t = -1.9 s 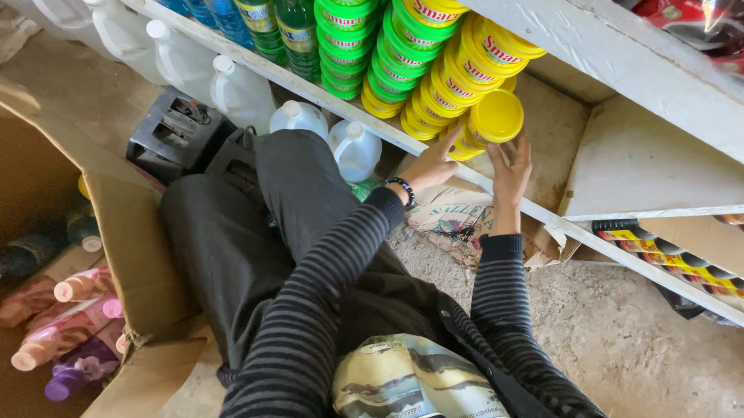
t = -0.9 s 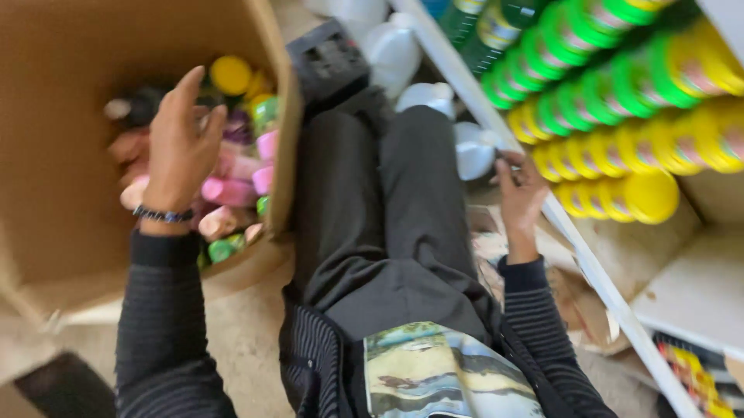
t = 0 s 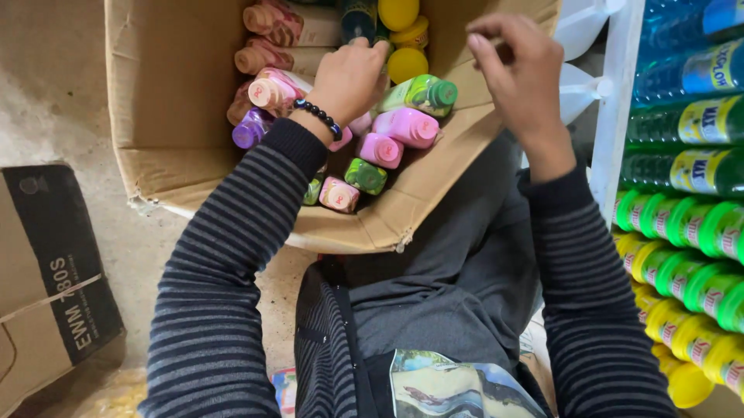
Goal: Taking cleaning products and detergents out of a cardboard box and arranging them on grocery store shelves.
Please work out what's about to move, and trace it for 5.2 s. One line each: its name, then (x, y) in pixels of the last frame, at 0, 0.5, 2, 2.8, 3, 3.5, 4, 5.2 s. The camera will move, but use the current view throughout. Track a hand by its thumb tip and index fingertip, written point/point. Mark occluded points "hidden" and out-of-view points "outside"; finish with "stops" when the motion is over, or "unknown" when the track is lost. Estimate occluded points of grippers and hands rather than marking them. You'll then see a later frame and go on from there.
yellow Smart dishwashing paste tub: (407, 65) (407, 65) (386, 48) (393, 43) (397, 33) (426, 10) (592, 64) (741, 343)
left hand: (381, 75)/(378, 56) (382, 34)/(372, 20) (389, 66)/(374, 45) (398, 50)/(379, 53) (395, 38)/(374, 45) outside (502, 42)/(513, 40) (712, 329)/(706, 285)
right hand: (480, 39)/(478, 31) outside (402, 61)/(396, 41) (396, 39)/(391, 22) (399, 20)/(402, 12) (428, 25)/outside (602, 78)/(635, 30) (732, 366)/outside

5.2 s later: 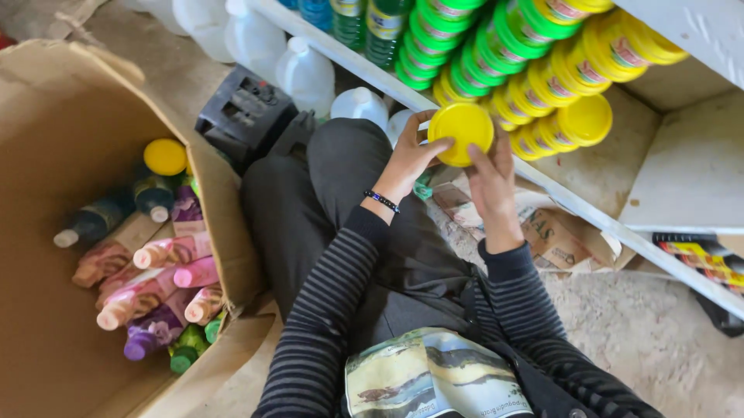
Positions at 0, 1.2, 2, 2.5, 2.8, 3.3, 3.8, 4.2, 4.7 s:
yellow Smart dishwashing paste tub: (460, 134) (542, 56) outside (544, 1) outside (604, 61) (604, 61) (604, 61) hidden
left hand: (449, 139)/(437, 113) (506, 68)/(509, 53) (507, 49)/(507, 8) (504, 50)/(508, 5) (501, 53)/(503, 9) (450, 52)/outside (174, 72)/(136, 26) (136, 146)/(116, 136) (124, 158)/(110, 142)
right hand: (470, 151)/(487, 116) (548, 75)/(555, 65) (542, 17)/outside (531, 26)/(556, 2) (531, 26)/(558, 3) (557, 69)/(568, 65) (425, 50)/(438, 31) (216, 60)/(205, 35) (160, 76)/(145, 68)

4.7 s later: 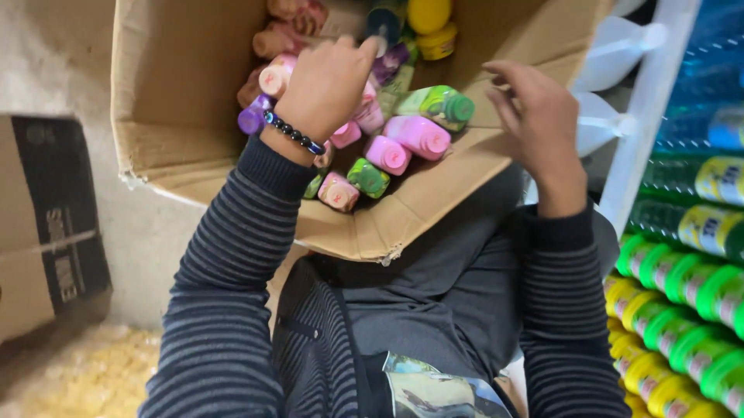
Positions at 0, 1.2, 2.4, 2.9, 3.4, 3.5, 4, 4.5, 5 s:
yellow Smart dishwashing paste tub: (428, 12) (428, 12) (428, 12) (428, 12) (428, 12) (428, 12) (428, 12) outside outside
left hand: (354, 77)/(365, 53) (367, 77)/(383, 46) (397, 138)/(396, 118) (429, 135)/(431, 104) (421, 45)/(415, 17) (429, 29)/(417, 3) (420, 47)/(418, 46) (426, 53)/(414, 47) (436, 49)/(427, 46)
right hand: (487, 91)/(491, 72) (483, 87)/(480, 66) (479, 77)/(478, 58) (476, 65)/(480, 39) outside outside (464, 22)/(459, 12) (451, 44)/(451, 23) (446, 71)/(446, 61)

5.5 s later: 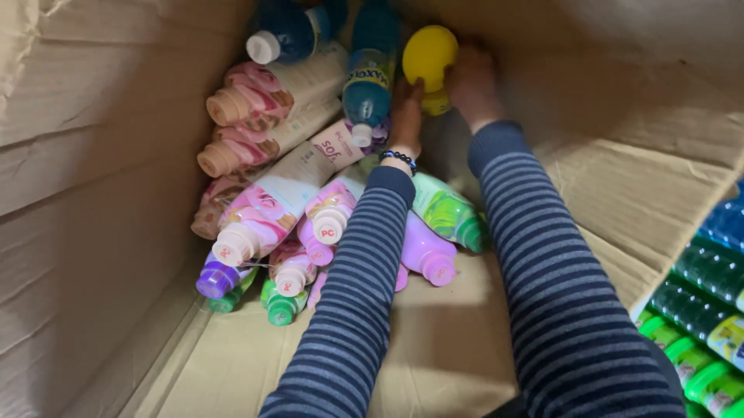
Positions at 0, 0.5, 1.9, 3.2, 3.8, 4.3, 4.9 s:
yellow Smart dishwashing paste tub: (429, 58) (433, 95) outside outside outside outside outside
left hand: (421, 80)/(414, 70) (406, 88)/(419, 91) outside outside outside outside (678, 407)/(730, 411)
right hand: (448, 67)/(458, 54) (426, 104)/(455, 79) outside outside outside outside outside

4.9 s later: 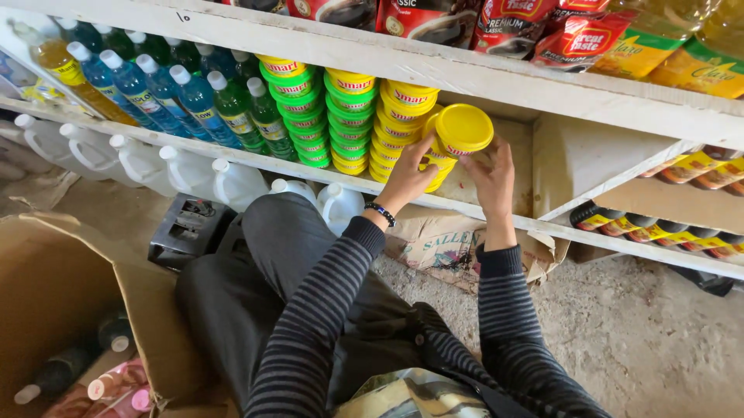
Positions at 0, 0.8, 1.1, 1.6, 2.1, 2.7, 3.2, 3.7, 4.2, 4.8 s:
yellow Smart dishwashing paste tub: (463, 131) (451, 120) (543, 122) stops
yellow Smart dishwashing paste tub: (165, 245) (165, 245) (165, 245) (165, 245) (165, 245) (165, 245) (165, 245) (165, 245) (165, 245) (194, 226)
left hand: (435, 164)/(433, 128) (431, 164)/(423, 120) (387, 182)/(378, 140) (170, 328)/(123, 292) (102, 349)/(86, 336) (174, 330)/(168, 327) (166, 333)/(161, 328) (134, 292)/(132, 281) (164, 248)/(174, 244) (187, 247)/(208, 242)
right hand: (461, 157)/(482, 132) (446, 148)/(475, 120) (455, 182)/(478, 168) (392, 215)/(408, 190) (139, 287)/(119, 267) (97, 287)/(79, 287) (103, 269)/(90, 276) (106, 250)/(101, 252) (155, 212)/(157, 208) (199, 214)/(197, 210)

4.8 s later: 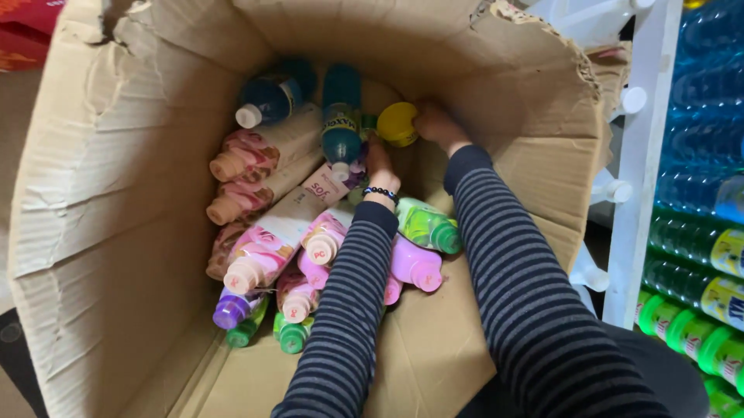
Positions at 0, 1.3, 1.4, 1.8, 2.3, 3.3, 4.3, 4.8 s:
yellow Smart dishwashing paste tub: (398, 124) (409, 132) (413, 131) (444, 178) (476, 276) (497, 334) (440, 369) (455, 370)
left hand: (370, 133)/(378, 140) (391, 145)/(392, 148) (390, 145)/(394, 148) (399, 173)/(414, 175) (425, 264)/(435, 249) (470, 356)/(460, 306) (438, 414)/(405, 386) outside/(417, 397)
right hand: (414, 120)/(412, 107) (419, 115)/(424, 112) (416, 116)/(429, 113) (457, 183)/(477, 150) (529, 322)/(556, 251) (499, 385)/(576, 313) (450, 381)/(478, 327) (447, 356)/(483, 307)

